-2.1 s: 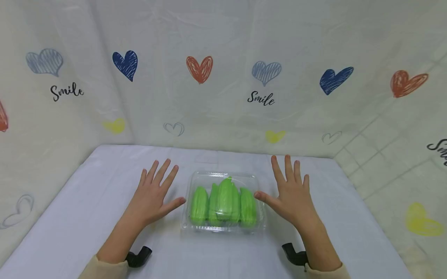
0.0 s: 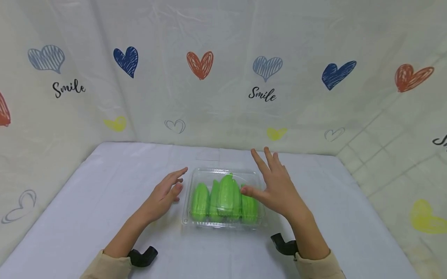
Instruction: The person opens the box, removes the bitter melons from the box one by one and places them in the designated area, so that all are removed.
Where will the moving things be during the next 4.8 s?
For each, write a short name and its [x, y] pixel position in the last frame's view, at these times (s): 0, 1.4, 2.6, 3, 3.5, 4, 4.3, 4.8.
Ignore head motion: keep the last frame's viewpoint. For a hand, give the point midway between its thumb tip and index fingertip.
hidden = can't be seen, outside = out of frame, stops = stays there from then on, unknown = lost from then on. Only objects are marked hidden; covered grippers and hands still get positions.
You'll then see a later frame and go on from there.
left hand: [191, 177] [192, 180] [196, 187] stops

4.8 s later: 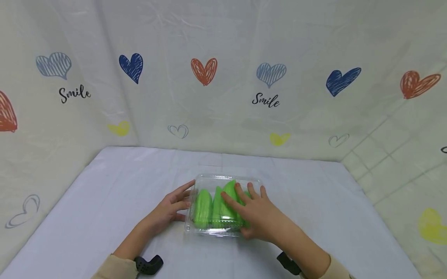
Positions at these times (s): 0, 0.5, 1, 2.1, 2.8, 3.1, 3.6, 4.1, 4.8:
left hand: [198, 193] [199, 192] [199, 193] [200, 194] [200, 192] [199, 193] [199, 192] [202, 196] [204, 202]
right hand: [237, 212] [233, 211] [234, 213] [240, 215] [243, 215] [243, 215] [248, 216] [247, 216] [250, 212]

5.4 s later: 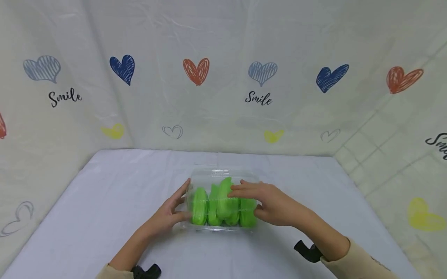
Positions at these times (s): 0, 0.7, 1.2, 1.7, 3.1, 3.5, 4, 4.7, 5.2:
clear plastic clamshell box: [224, 201] [226, 200] [227, 198] [226, 196] [226, 193] [226, 190] [226, 189] stops
right hand: [252, 200] [254, 182] [258, 173] [261, 164] [270, 154] [270, 155] [270, 157] [268, 160] [267, 161]

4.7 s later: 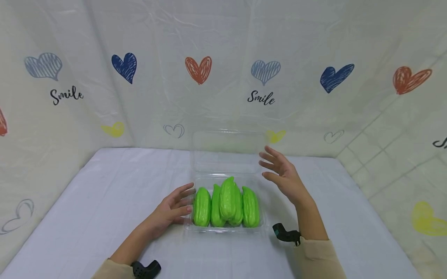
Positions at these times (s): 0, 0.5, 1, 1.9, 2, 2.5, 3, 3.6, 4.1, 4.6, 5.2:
right hand: [270, 160] [269, 161] [268, 163] [263, 168] [262, 168] [262, 171] [265, 168] [247, 176] [239, 181] [233, 185] [230, 189]

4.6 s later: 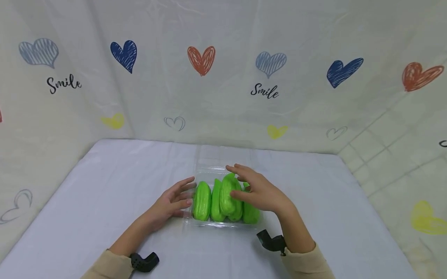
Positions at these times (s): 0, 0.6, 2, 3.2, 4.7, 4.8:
green bitter melon: [228, 195] [228, 195] [229, 194] [247, 180] [262, 169] [263, 168]
right hand: [234, 181] [232, 185] [228, 193] [247, 180] [264, 167] [265, 167]

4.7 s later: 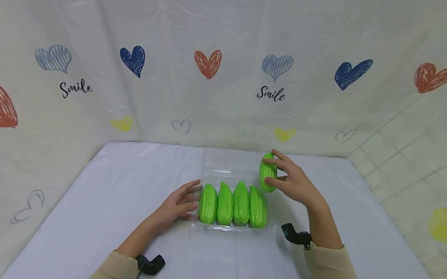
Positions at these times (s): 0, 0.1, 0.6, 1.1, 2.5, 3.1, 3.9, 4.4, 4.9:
green bitter melon: [268, 172] [269, 171] [273, 170] [276, 171] [279, 174] [278, 175] [276, 179] stops
right hand: [271, 170] [271, 170] [275, 168] [278, 168] [282, 172] [280, 174] stops

